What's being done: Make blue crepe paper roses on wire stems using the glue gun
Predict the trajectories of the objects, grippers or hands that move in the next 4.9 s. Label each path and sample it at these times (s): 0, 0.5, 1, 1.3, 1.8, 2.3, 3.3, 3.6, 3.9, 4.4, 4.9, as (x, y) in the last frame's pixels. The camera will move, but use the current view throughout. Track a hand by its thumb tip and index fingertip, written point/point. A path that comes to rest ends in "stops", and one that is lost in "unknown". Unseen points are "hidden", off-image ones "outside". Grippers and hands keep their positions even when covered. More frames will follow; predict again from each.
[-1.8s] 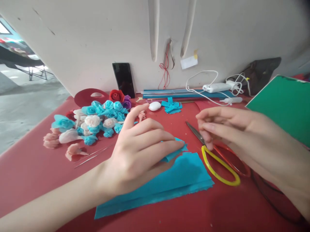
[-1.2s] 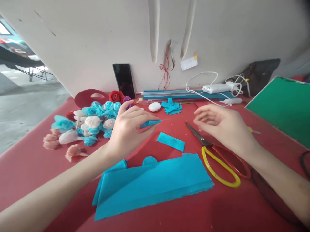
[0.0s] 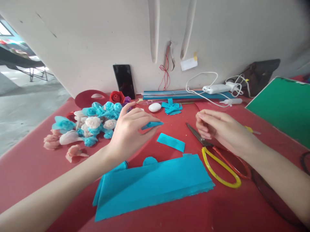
right hand: (197, 114)/(205, 125) (189, 125)/(197, 129) (192, 121)/(211, 135) (188, 128)/(191, 132) (193, 124)/(190, 127) (192, 127)/(194, 128) (200, 121)/(189, 120) (199, 121)/(191, 119) (193, 122)/(196, 126) (195, 122)/(197, 117) (198, 121)/(194, 108)

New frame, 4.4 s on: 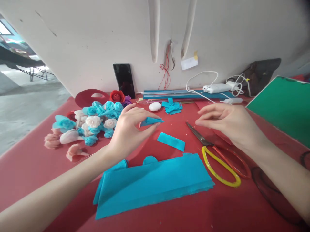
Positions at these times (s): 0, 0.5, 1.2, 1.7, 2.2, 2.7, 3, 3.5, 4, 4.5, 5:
rolled blue crepe paper cone: (151, 121) (151, 121) (151, 121) (151, 121) (151, 121) (140, 110) (136, 107) (151, 119) (175, 155) (179, 164) (179, 162)
left hand: (159, 122)/(160, 122) (159, 123)/(160, 122) (159, 123)/(160, 123) (158, 122)/(160, 122) (158, 123)/(159, 122) (148, 111)/(150, 110) (142, 107)/(145, 107) (161, 121)/(161, 119) (191, 162)/(198, 155) (195, 170)/(202, 165) (197, 173)/(204, 165)
right hand: (195, 122)/(197, 116) (199, 121)/(194, 107) (204, 124)/(194, 105) (204, 115)/(201, 104) (200, 121)/(200, 101) (191, 121)/(185, 100) (181, 121)/(175, 103) (210, 125)/(203, 117) (202, 158)/(196, 152) (212, 163)/(214, 173) (217, 169)/(212, 182)

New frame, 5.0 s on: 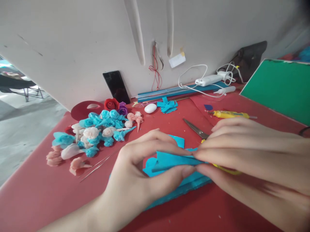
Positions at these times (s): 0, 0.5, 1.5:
rolled blue crepe paper cone: (173, 160) (176, 158) (175, 153)
left hand: (192, 168)/(196, 160) (187, 162)/(188, 156) (183, 157)/(188, 152)
right hand: (208, 162)/(206, 175) (197, 152)/(204, 170) (196, 151)/(193, 161)

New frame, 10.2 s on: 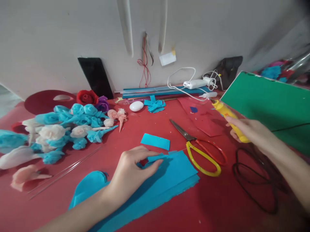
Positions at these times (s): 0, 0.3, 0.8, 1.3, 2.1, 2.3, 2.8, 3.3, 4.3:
rolled blue crepe paper cone: (157, 158) (158, 161) (160, 162) (160, 164) stops
yellow hot glue gun: (231, 119) (225, 123) (212, 131) stops
left hand: (160, 160)/(164, 158) (161, 163)/(165, 160) (163, 165)/(166, 164) (165, 168)/(168, 166) (165, 167)/(168, 165) (166, 167)/(169, 165) stops
right hand: (224, 115)/(226, 129) (220, 123)/(231, 125) (173, 169)/(169, 159) (170, 172)/(169, 160) (169, 173)/(169, 166) (168, 173)/(169, 163) (167, 185)/(169, 168) (175, 159)/(171, 163) (174, 148)/(177, 151)

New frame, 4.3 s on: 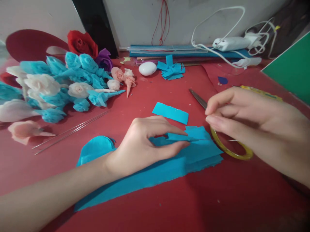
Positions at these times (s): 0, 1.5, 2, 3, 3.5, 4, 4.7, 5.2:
left hand: (188, 144)/(190, 139) (188, 146)/(194, 141) (185, 142)/(191, 138) (183, 139)/(188, 136) (183, 139)/(189, 136) (182, 140)/(188, 137) (182, 140)/(193, 135) (178, 138)/(193, 136)
right hand: (206, 117)/(209, 122) (194, 141)/(196, 134) (198, 135)/(201, 129) (210, 121)/(214, 120) (211, 110)/(212, 102) (226, 80)/(217, 83) (209, 114)/(196, 110) (208, 110)/(213, 118)

